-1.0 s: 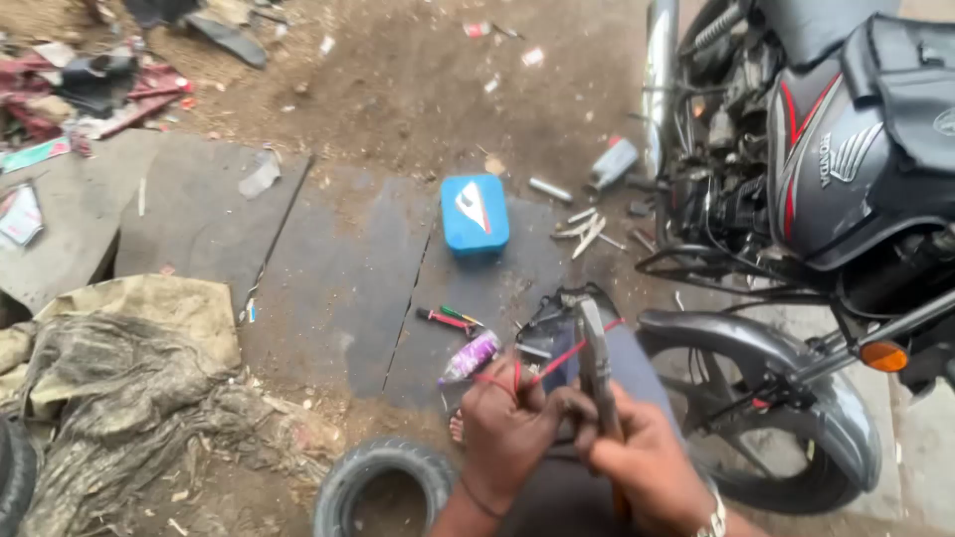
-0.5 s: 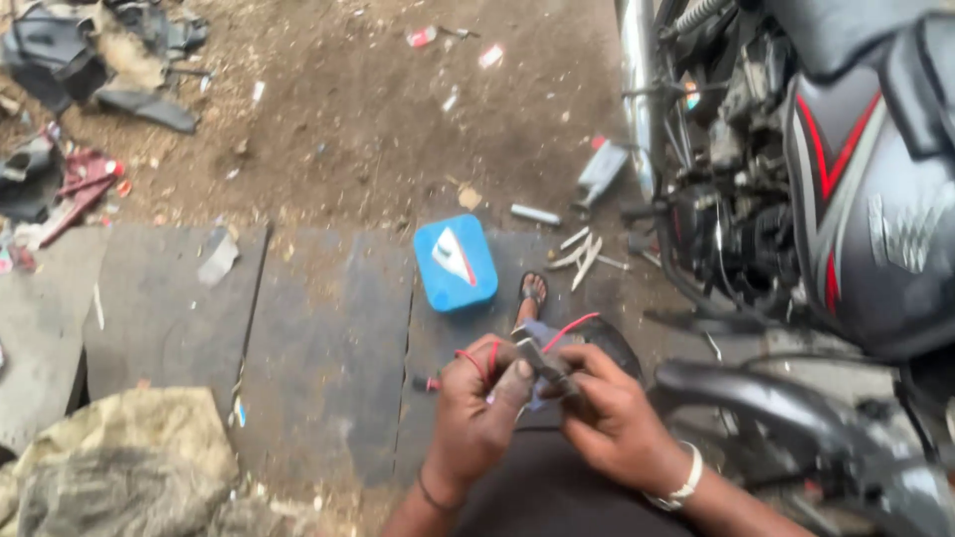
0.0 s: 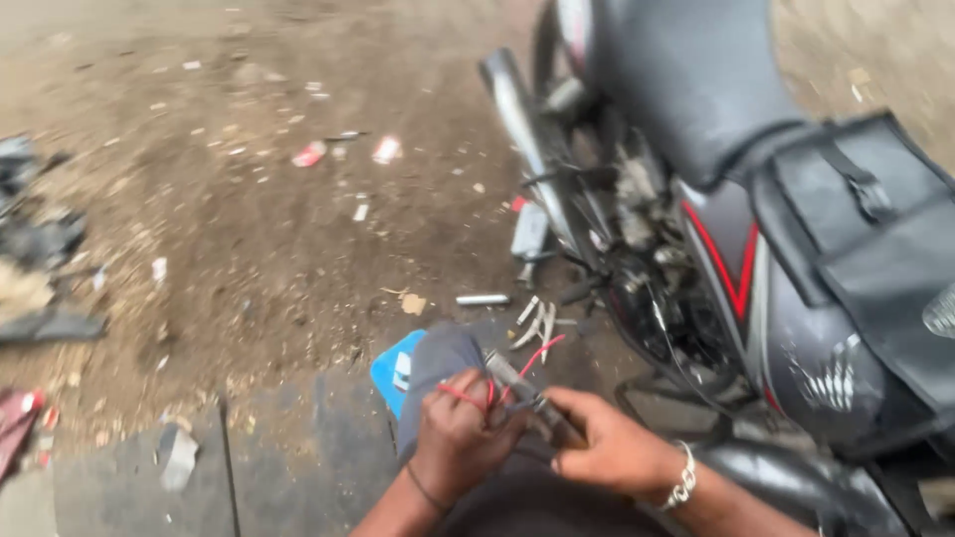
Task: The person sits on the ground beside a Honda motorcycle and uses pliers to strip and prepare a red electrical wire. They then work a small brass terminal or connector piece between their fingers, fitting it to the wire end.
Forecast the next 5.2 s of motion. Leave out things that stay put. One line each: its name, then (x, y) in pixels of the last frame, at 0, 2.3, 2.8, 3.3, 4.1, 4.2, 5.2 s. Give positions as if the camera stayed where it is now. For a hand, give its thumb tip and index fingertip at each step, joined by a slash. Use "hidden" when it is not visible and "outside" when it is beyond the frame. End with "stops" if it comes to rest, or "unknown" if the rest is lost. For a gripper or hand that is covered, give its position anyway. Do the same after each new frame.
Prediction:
orange-handled pliers: (530, 400) (449, 381) (431, 391) (452, 392) (486, 393) (486, 383) (458, 369)
red electrical wire: (500, 388) hidden (427, 370) (433, 322) (468, 338) (473, 333) (448, 358)
right hand: (556, 463)/(521, 405) (444, 398)/(458, 379) (429, 399)/(435, 397) outside (455, 408)/(478, 388) (453, 392)/(476, 373) (441, 369)/(447, 356)

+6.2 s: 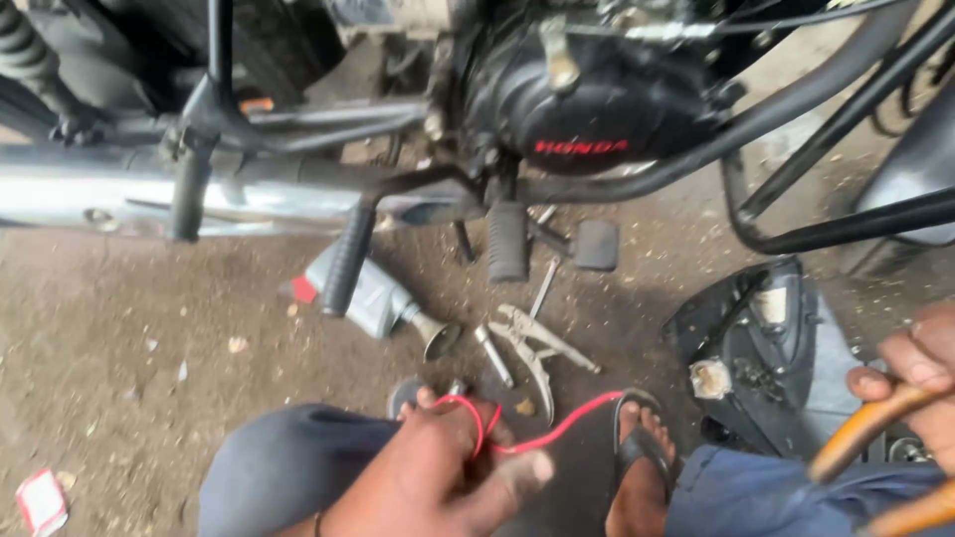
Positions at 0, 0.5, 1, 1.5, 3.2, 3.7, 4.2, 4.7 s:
orange-handled pliers: (648, 452) (659, 446) (646, 425) (670, 468) (646, 426) (625, 411) (632, 365) (669, 352)
red electrical wire: (500, 440) (544, 381) (569, 405) (590, 473) (526, 375) (545, 372) (558, 352) (584, 338)
left hand: (530, 482)/(471, 486) (578, 405)/(573, 419) (607, 439)/(599, 441) (590, 503)/(569, 472) (537, 402)/(529, 395) (556, 414)/(553, 399) (604, 405)/(560, 378) (610, 360)/(565, 370)

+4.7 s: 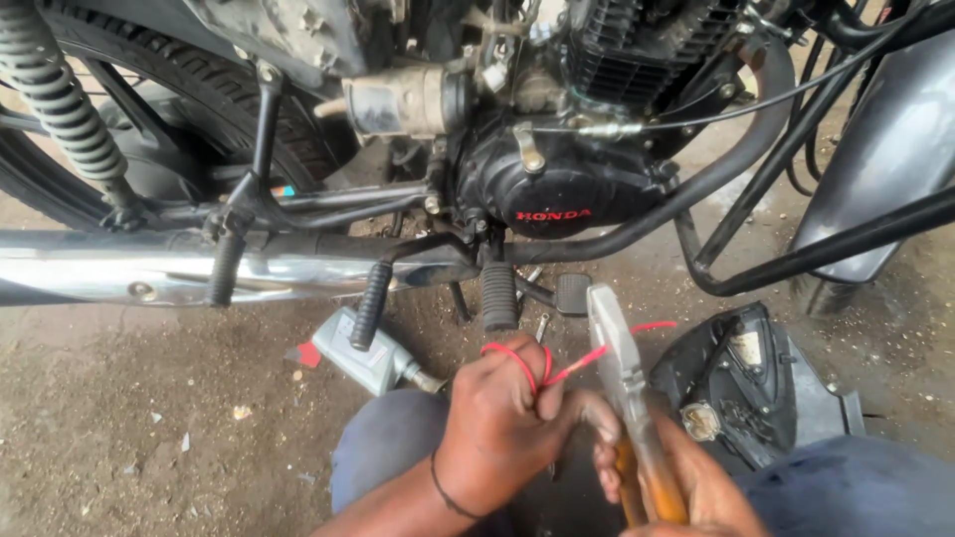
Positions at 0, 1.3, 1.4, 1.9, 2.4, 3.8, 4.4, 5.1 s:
orange-handled pliers: (633, 391) (594, 404) (589, 408) (637, 428) (682, 389) (639, 408) (624, 433) (608, 412)
red electrical wire: (548, 376) (527, 370) (527, 372) (574, 417) (588, 389) (581, 390) (571, 398) (520, 364)
left hand: (572, 395)/(532, 403) (563, 395)/(539, 413) (574, 413)/(554, 416) (590, 429)/(551, 433) (602, 400)/(575, 410) (602, 406)/(573, 410) (616, 457)/(574, 429) (554, 353)/(557, 332)
right hand: (634, 535)/(612, 401) (626, 450)/(601, 355) (624, 455)/(597, 361) (642, 458)/(607, 425) (675, 532)/(607, 414) (623, 529)/(604, 427) (638, 451)/(604, 410) (606, 473)/(609, 390)

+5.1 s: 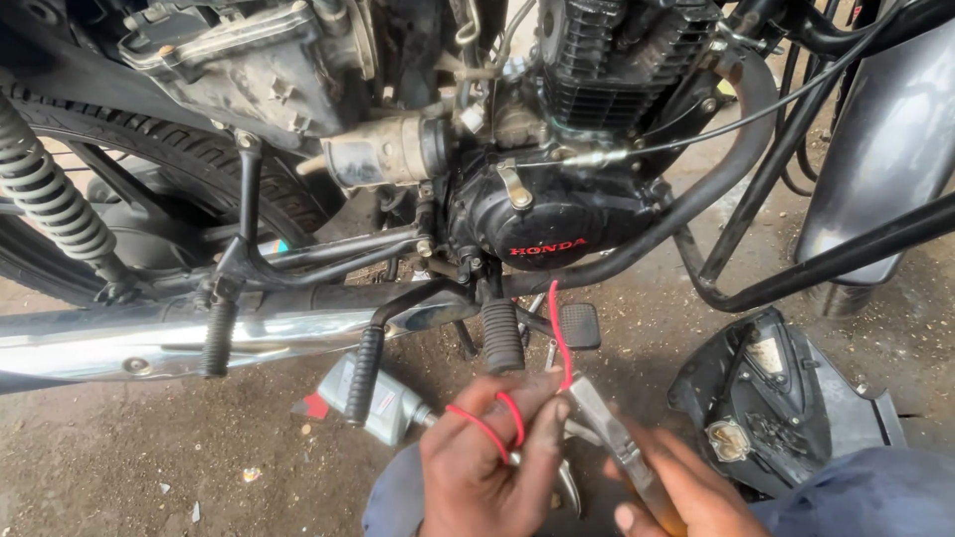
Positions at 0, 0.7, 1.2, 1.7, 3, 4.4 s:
orange-handled pliers: (621, 443) (633, 451) (926, 302) (615, 447) (625, 455) (796, 372)
red electrical wire: (519, 421) (527, 427) (403, 456) (518, 412) (558, 429) (581, 418)
left hand: (554, 404)/(554, 382) (555, 412)/(549, 393) (404, 473)/(418, 441) (553, 433)/(568, 429) (609, 519)/(554, 491) (650, 442)/(560, 462)
right hand: (626, 509)/(619, 420) (628, 488)/(634, 411) (905, 395)/(901, 350) (611, 514)/(587, 447) outside/(590, 501) (766, 450)/(747, 354)

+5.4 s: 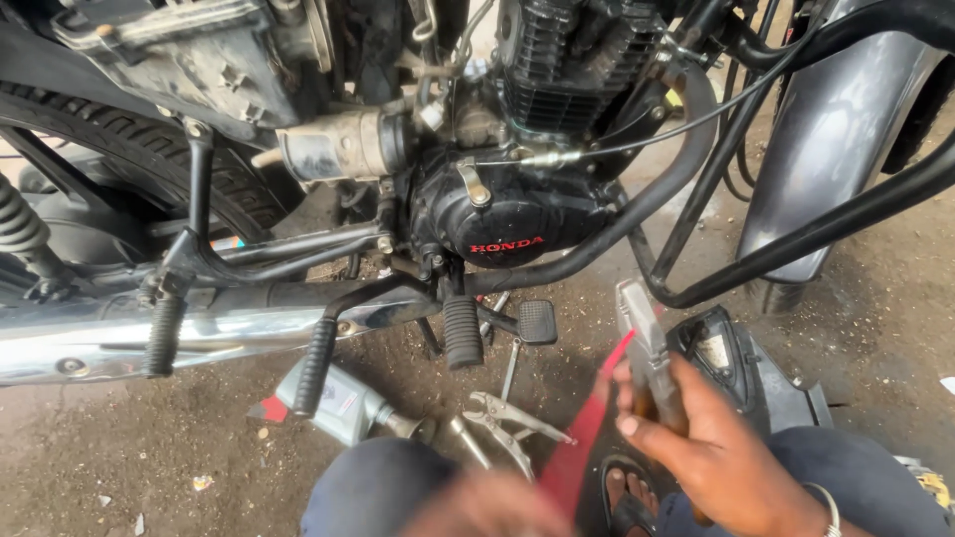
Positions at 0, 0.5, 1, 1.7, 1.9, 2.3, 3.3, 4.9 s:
orange-handled pliers: (654, 362) (697, 368) (608, 376) (685, 360) (640, 368) (668, 355) (645, 335) (819, 305)
red electrical wire: (582, 433) (529, 373) (449, 423) (531, 470) (524, 334) (549, 358) (574, 320) (748, 399)
right hand: (631, 426)/(622, 374) (655, 412)/(660, 374) (610, 428)/(605, 387) (652, 407)/(661, 365) (626, 409)/(635, 362) (646, 404)/(646, 366) (648, 398)/(644, 351) (751, 343)/(769, 309)

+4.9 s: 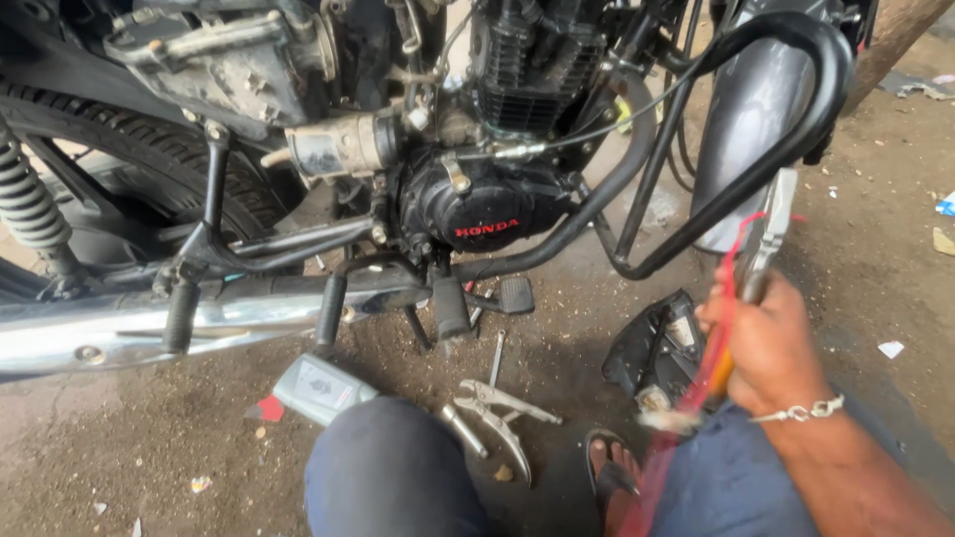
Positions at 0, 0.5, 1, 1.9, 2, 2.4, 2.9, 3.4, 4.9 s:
orange-handled pliers: (758, 268) (714, 263) (677, 335) (601, 351) (599, 350) (588, 340) (573, 372) (583, 360) (569, 368)
red electrical wire: (709, 358) (532, 319) (625, 407) (496, 335) (498, 334) (513, 359) (519, 372) (518, 357) (498, 343)
right hand: (706, 308)/(718, 277) (661, 331)/(675, 295) (671, 342)/(683, 314) (597, 396)/(602, 357) (591, 413)/(587, 378) (584, 399)/(580, 336) (578, 423)/(568, 378) (589, 440)/(569, 385) (577, 435)/(543, 376)

